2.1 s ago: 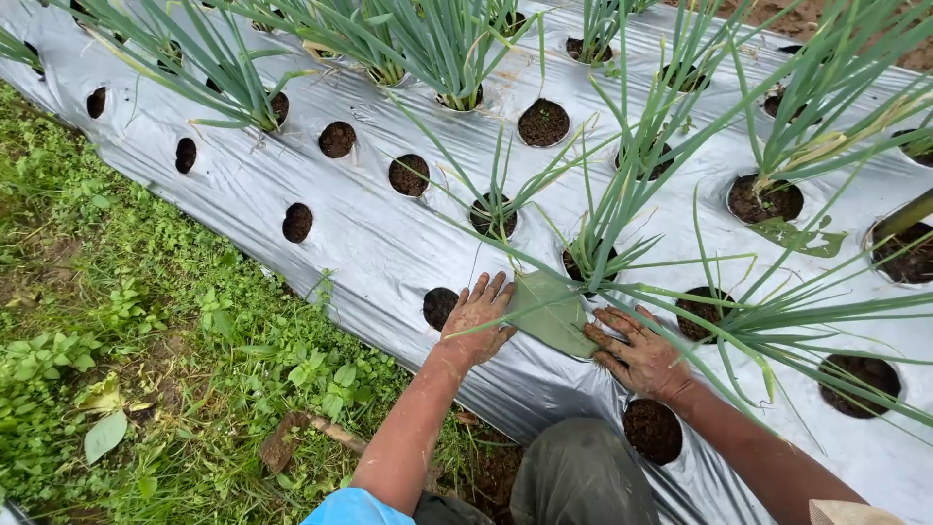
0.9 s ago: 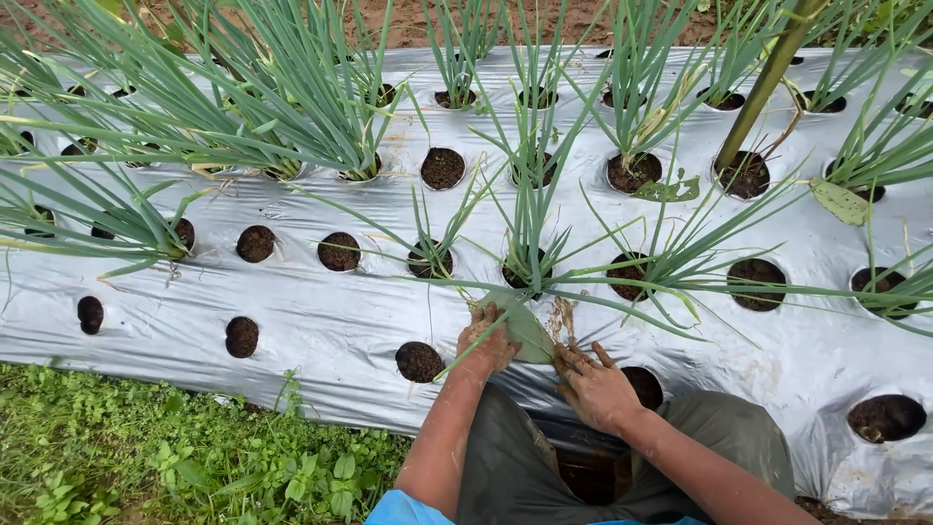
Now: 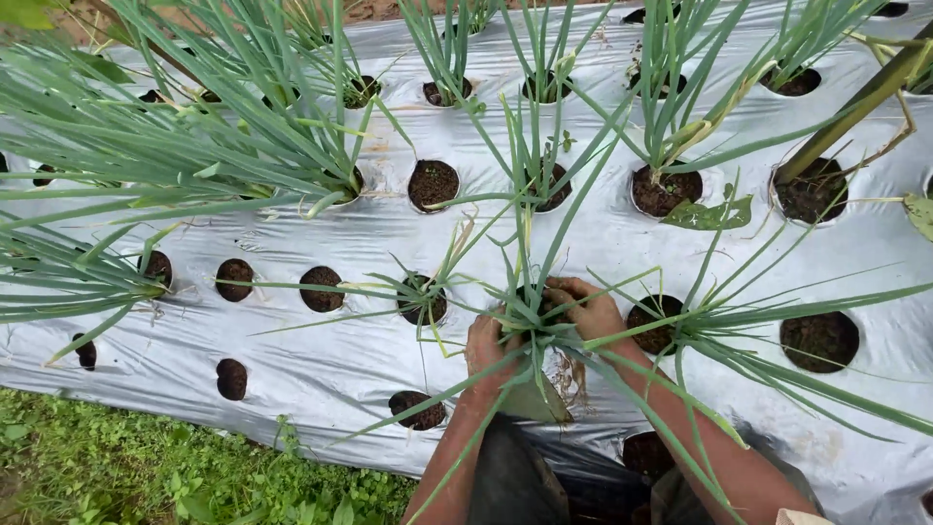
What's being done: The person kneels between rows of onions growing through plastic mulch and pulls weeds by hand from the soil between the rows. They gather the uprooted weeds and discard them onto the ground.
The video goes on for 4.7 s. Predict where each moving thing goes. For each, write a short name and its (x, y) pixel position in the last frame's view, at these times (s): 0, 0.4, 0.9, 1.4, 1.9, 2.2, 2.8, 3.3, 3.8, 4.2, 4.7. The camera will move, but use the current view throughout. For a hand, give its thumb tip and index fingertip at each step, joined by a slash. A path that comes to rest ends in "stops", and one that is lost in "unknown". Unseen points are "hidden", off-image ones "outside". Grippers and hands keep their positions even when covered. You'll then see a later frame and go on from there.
left hand: (519, 327)/(509, 313) (521, 320)/(518, 316) (526, 326)/(516, 312) (518, 334)/(515, 326) (519, 331)/(521, 330) (519, 329)/(521, 328) (521, 320)/(516, 307) (522, 329)/(526, 325) (519, 329)/(517, 315) stops
right hand: (549, 291)/(545, 286) (551, 284)/(546, 280) (597, 271)/(604, 272) (577, 344)/(587, 339) (546, 340)/(541, 326) (546, 337)/(543, 324) (547, 337)/(539, 319) (557, 345)/(553, 316) (576, 369)/(578, 326) (559, 351)/(562, 337) (561, 353)/(566, 329)

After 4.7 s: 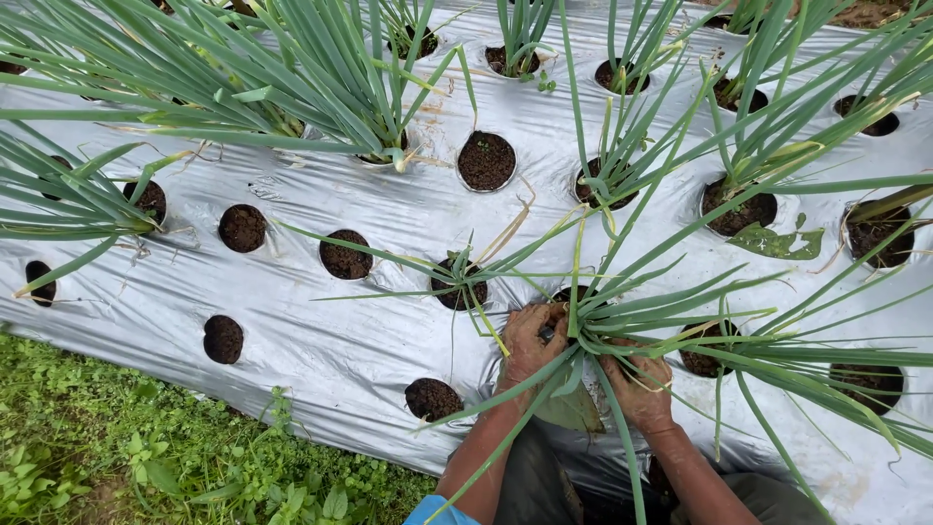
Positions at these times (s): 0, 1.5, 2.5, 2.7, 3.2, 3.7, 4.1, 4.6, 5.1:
left hand: (563, 321)/(562, 310) (561, 315)/(556, 313) (560, 301)/(555, 306) (558, 303)/(554, 311) (577, 342)/(561, 318) (569, 333)/(570, 334) (568, 336)/(562, 336) (545, 335)/(544, 339) (546, 299)/(545, 302)
right hand: (600, 359)/(609, 335) (639, 348)/(644, 330) (594, 303)/(574, 294) (587, 321)/(572, 307) (583, 322)/(573, 313) (585, 311)/(577, 305) (592, 308)/(585, 308) (596, 298)/(592, 296) (604, 297)/(602, 271)

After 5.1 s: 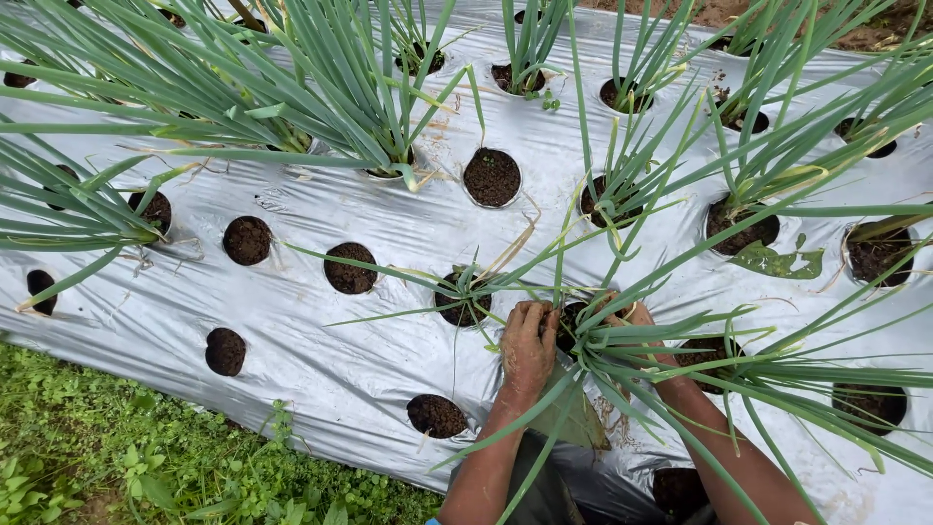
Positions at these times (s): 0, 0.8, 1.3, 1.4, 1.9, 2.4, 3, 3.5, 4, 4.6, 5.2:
bunch of weeds and withered onion leaves: hidden hidden hidden hidden (500, 252) (507, 249) (525, 251) (623, 265) (650, 257) (645, 247) (634, 209)
left hand: (551, 310)/(550, 313) (535, 299)/(534, 296) (530, 292)/(499, 288) (533, 296)/(501, 289) (533, 295)/(507, 288) (536, 299)/(511, 292) (540, 300)/(516, 286) (551, 298)/(541, 281) (577, 280)/(576, 269) (611, 220)/(588, 210) (603, 226)/(585, 217)
right hand: (606, 308)/(604, 283) (577, 266)/(554, 270) (481, 259)/(469, 257) (482, 285)/(467, 272) (493, 258)/(486, 259) (497, 281)/(496, 269) (523, 273)/(517, 256) (627, 262)/(635, 253) (647, 249)/(651, 251) (634, 243)/(635, 235) (643, 199)/(632, 186)

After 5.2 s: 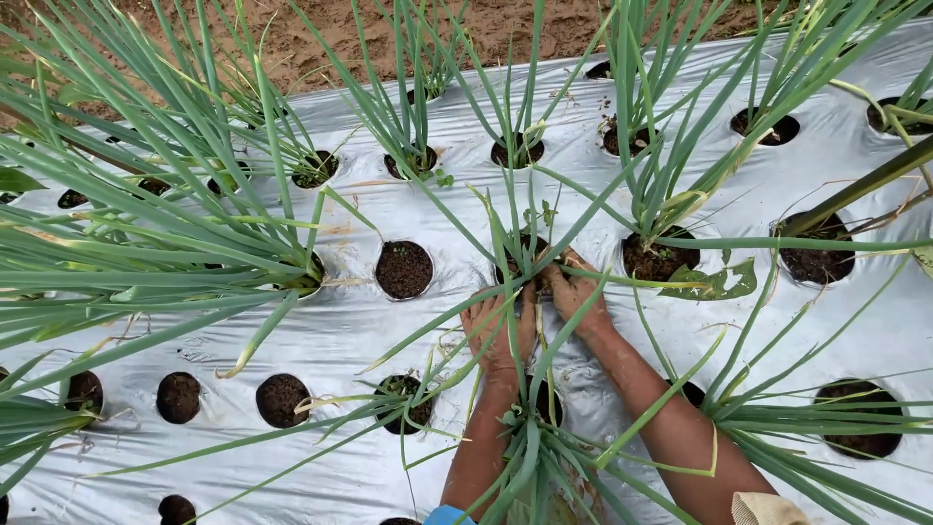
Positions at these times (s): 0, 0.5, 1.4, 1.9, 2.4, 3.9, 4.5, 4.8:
bunch of weeds and withered onion leaves: (553, 271) (557, 264) (551, 272) (550, 301) (543, 293) (551, 295) (567, 304) (649, 300)
left hand: (530, 293)/(514, 285) (538, 295)/(519, 286) (519, 293)/(505, 293) (529, 297)/(494, 280) (522, 299)/(500, 281) (519, 293)/(498, 283) (542, 300)/(509, 283) (546, 309)/(525, 282)
right hand: (557, 261)/(545, 248) (562, 252)/(550, 241) (566, 260)/(555, 246) (580, 289)/(569, 285) (562, 290)/(549, 282) (561, 296)/(548, 288) (563, 314)/(570, 295) (652, 282)/(661, 283)

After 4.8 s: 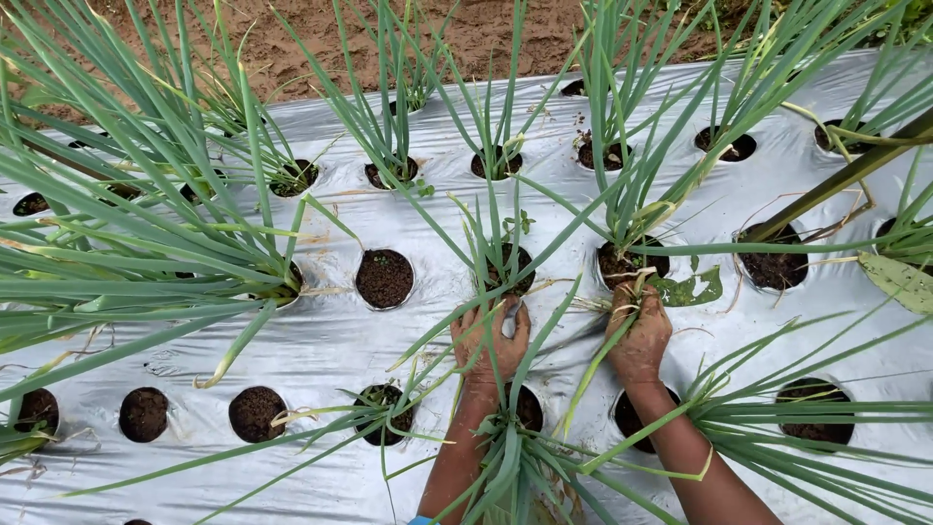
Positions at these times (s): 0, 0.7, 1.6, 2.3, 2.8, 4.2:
bunch of weeds and withered onion leaves: (620, 303) (625, 295) (669, 274) (637, 240) (653, 253) (645, 247)
left hand: (522, 312)/(501, 287) (607, 278)/(611, 263) (624, 285)/(629, 258) (626, 285)/(622, 258) (621, 288)/(626, 261) (618, 286)/(624, 260)
right hand: (622, 286)/(631, 287) (620, 288)/(627, 279) (657, 272)/(669, 271) (640, 233)/(667, 227) (650, 263)/(673, 243) (639, 254)/(663, 245)

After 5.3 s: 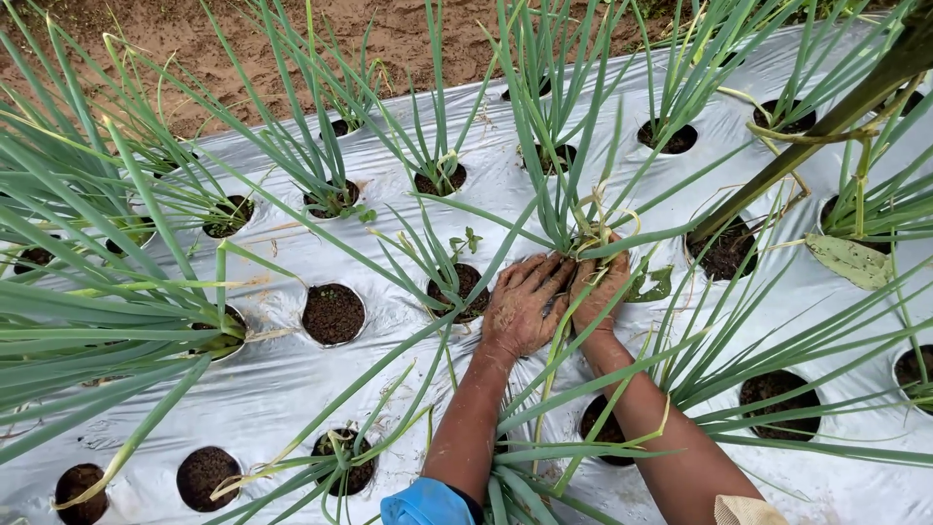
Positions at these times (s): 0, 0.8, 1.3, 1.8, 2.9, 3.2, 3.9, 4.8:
bunch of weeds and withered onion leaves: (596, 239) (591, 270) (572, 265) (560, 289) outside outside outside outside
left hand: (566, 294)/(572, 268) (563, 295)/(570, 272) (498, 346)/(502, 331) (430, 488)/(432, 460) outside/(273, 514) (306, 519)/(268, 500) outside outside
right hand: (586, 241)/(613, 229) (577, 286)/(599, 269) (559, 285)/(576, 262) (550, 279)/(560, 294) (491, 518)/(477, 514) outside outside outside

